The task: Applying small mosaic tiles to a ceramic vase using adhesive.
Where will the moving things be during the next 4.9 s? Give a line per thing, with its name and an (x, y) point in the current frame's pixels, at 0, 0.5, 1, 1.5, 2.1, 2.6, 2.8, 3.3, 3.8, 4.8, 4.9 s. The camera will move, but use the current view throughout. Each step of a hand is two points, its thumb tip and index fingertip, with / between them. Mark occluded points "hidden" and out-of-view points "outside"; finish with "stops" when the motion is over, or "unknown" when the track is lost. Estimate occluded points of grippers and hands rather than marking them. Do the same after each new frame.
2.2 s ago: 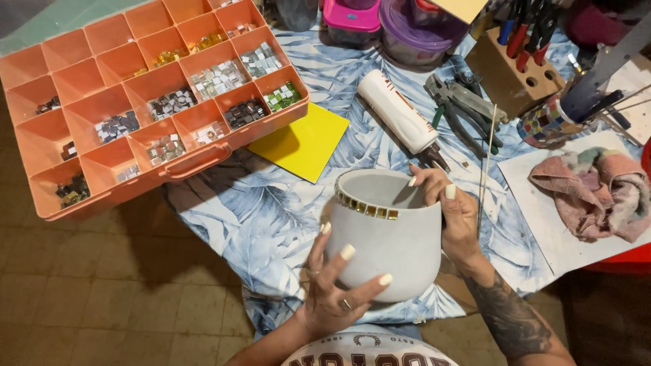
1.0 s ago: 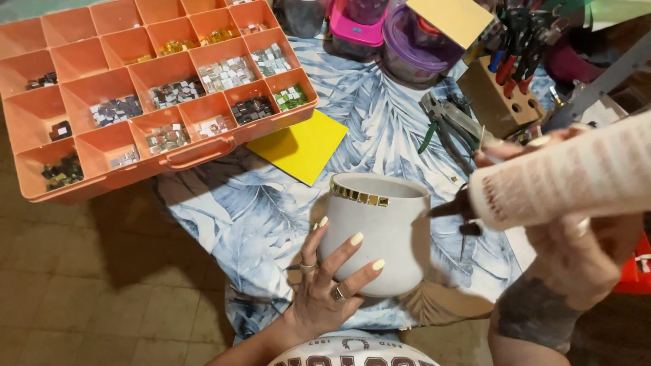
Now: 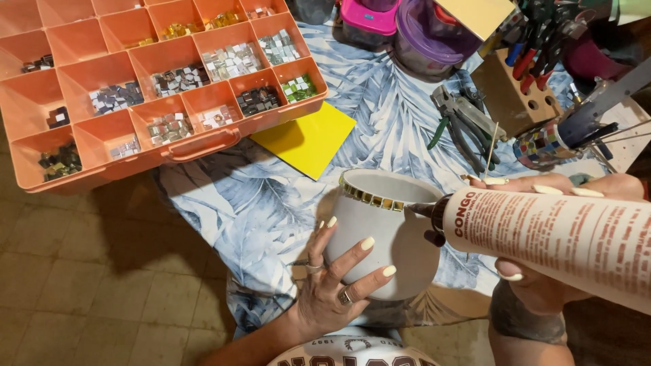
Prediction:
white glue bottle: (559, 238) (552, 244) (552, 247) (552, 248) (560, 251) (568, 253) (572, 253) (576, 251) (580, 248) (578, 243) (574, 243)
left hand: (362, 275)/(387, 273) (359, 278)/(385, 273) (358, 277)/(385, 274) (362, 276)/(385, 274) (362, 276)/(383, 274) (370, 280)/(384, 274) (376, 281)/(386, 275) (373, 280)/(384, 275) (371, 276)/(383, 272) (378, 278)/(381, 272) (380, 277)/(380, 271)
right hand: (496, 253)/(567, 194) (515, 258)/(561, 215) (489, 263)/(567, 215) (491, 273)/(518, 271) (497, 269)/(577, 207) (511, 265)/(532, 263) (509, 259)/(547, 260) (547, 236)/(611, 183) (538, 258)/(635, 180) (546, 253)/(589, 222) (539, 256)/(564, 212)

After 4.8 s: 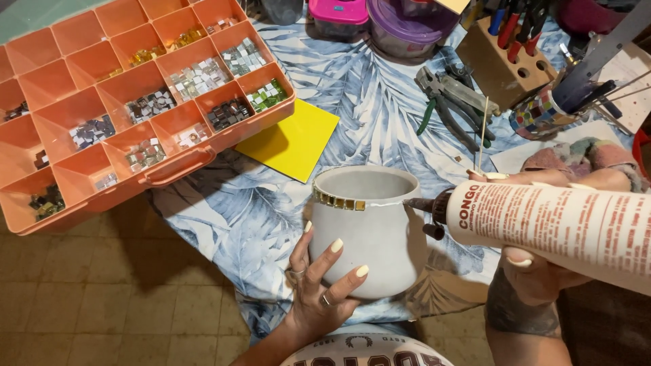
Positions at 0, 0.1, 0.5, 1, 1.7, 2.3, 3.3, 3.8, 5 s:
white glue bottle: (555, 226) (556, 225) (558, 224) (563, 107) (387, 108) stops
small gold mosaic tile: hidden hidden hidden hidden hidden hidden hidden (404, 207) (386, 207)
left hand: (365, 278)/(361, 274) (367, 277)/(359, 273) (366, 279)/(359, 274) (367, 280)/(357, 274) (355, 276)/(358, 270) (363, 279)/(360, 273) (347, 278)/(354, 274) (358, 278)/(359, 269) (358, 276)/(373, 272)
right hand: (511, 243)/(555, 205) (511, 245)/(536, 194) (535, 243)/(584, 168) (531, 126)/(536, 143) (416, 119)/(415, 100) (419, 193)/(424, 190) (455, 179)/(445, 166) (410, 210)/(410, 197) (388, 213)/(389, 198)

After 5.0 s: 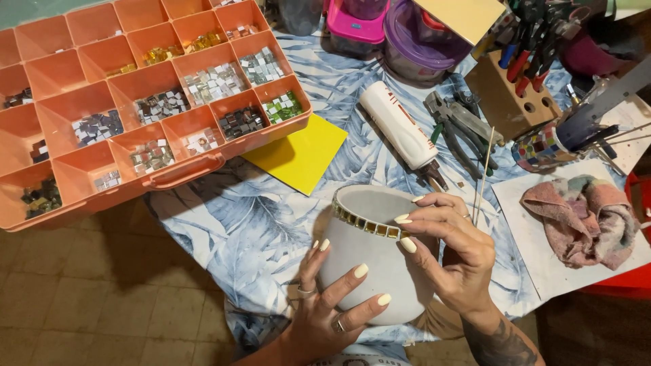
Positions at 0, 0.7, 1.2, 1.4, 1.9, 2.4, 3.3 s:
left hand: (366, 302)/(384, 300) (377, 303)/(387, 301) (377, 302)/(386, 303) (378, 304)/(386, 303) (369, 305)/(386, 304) (371, 305)/(387, 306) (381, 308)/(390, 304)
right hand: (405, 242)/(407, 226) (407, 243)/(408, 227) (406, 241)/(404, 230) (407, 242)/(405, 233) (452, 260)/(453, 230) (413, 254)/(415, 254) (414, 251)/(415, 251)

